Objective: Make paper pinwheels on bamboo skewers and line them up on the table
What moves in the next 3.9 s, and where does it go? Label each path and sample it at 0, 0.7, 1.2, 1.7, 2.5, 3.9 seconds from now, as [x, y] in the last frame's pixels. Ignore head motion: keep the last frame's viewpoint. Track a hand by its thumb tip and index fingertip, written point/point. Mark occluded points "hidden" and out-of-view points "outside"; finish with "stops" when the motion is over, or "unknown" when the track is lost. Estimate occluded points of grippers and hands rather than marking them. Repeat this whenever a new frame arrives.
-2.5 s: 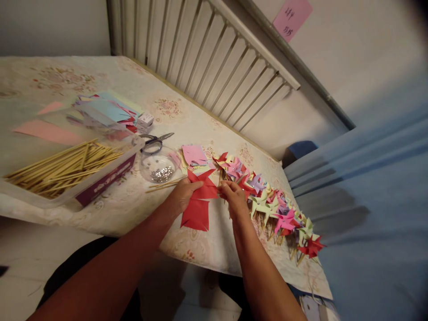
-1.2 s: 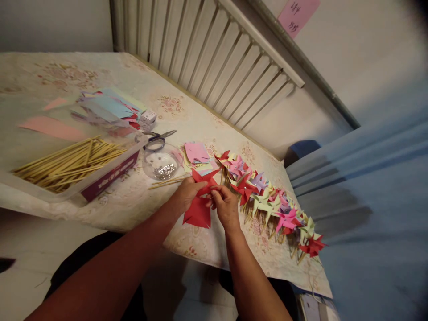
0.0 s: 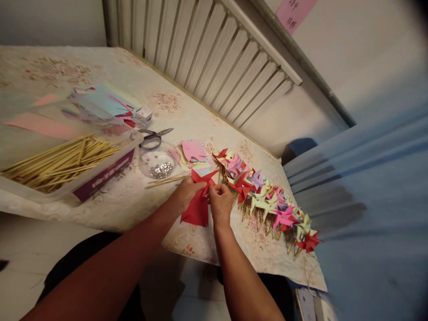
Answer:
red paper pinwheel: [204, 183] [204, 183] [203, 183] [204, 183] hidden [182, 214]
right hand: [211, 187]/[212, 191] [210, 187]/[210, 192] [209, 186]/[209, 192] [208, 187]/[209, 192] [217, 199]/[216, 203] [239, 241]/[233, 243]

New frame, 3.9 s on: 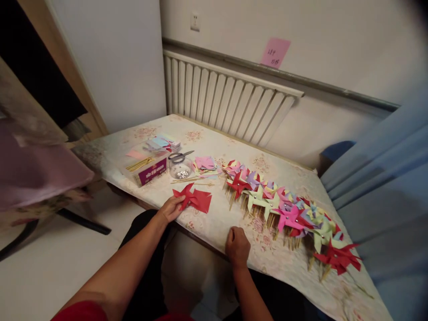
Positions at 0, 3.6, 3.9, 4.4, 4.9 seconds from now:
red paper pinwheel: [186, 196] [208, 176] stops
left hand: [187, 197]/[186, 194] [209, 177]/[208, 178] stops
right hand: [234, 230]/[230, 232] [224, 221]/[220, 221] stops

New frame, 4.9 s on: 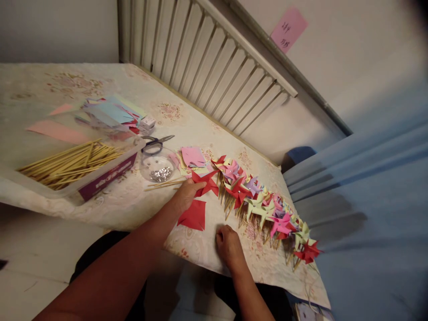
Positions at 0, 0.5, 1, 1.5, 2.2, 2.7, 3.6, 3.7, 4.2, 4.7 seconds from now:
right hand: [221, 235]/[217, 238] [217, 193]/[213, 195] [213, 187]/[210, 190] [212, 188]/[210, 191] [212, 188]/[210, 191] [211, 187]/[209, 191] [208, 185]/[214, 174] [208, 186]/[213, 174] [208, 185]/[215, 189] [208, 186]/[214, 189]

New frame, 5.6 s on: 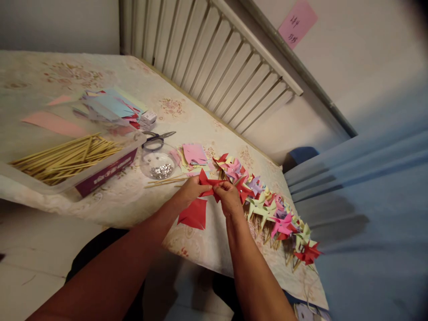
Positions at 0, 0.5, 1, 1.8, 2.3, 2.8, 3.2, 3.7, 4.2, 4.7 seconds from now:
red paper pinwheel: [210, 185] [205, 181] [175, 201] [148, 219] [156, 223] [155, 229] [156, 230] [153, 232] stops
thin toothpick: hidden [222, 209] [217, 222] [205, 225] [211, 225] [202, 196] [187, 187] [184, 189] hidden hidden
left hand: [214, 188]/[214, 182] [208, 184]/[207, 176] [182, 204]/[176, 198] [151, 223]/[142, 219] [159, 230]/[155, 220] [159, 235]/[159, 222] [159, 238]/[162, 223] stops
right hand: [213, 186]/[216, 188] [222, 211]/[220, 209] [218, 222]/[213, 221] [209, 231]/[203, 228] [215, 230]/[208, 225] [207, 199]/[199, 196] [194, 188]/[191, 189] [194, 187]/[192, 189] [176, 183]/[174, 184] [170, 186]/[169, 186]

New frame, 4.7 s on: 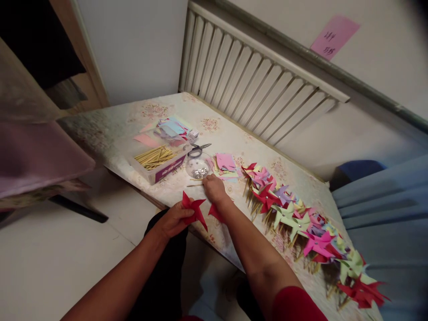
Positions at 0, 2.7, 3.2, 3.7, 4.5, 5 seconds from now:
bamboo skewer: [203, 181] [236, 238] [263, 232] [281, 247] [286, 255] [283, 254]
left hand: [196, 213]/[201, 204] [199, 211]/[194, 209] [199, 210]/[194, 208] [198, 208]/[193, 205] stops
right hand: [205, 184]/[204, 184] [245, 245]/[240, 243] [266, 238]/[261, 223] [287, 254]/[280, 241] [293, 254]/[288, 256] [290, 253]/[286, 254]

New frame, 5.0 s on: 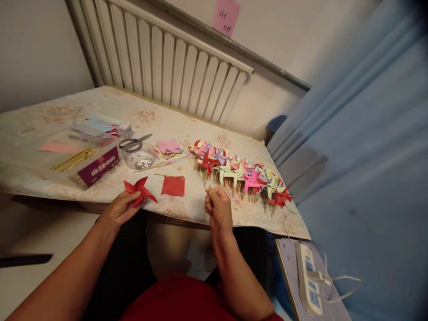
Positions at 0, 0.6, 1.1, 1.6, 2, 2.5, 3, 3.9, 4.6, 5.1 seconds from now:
bamboo skewer: [208, 193] [208, 197] [207, 207] stops

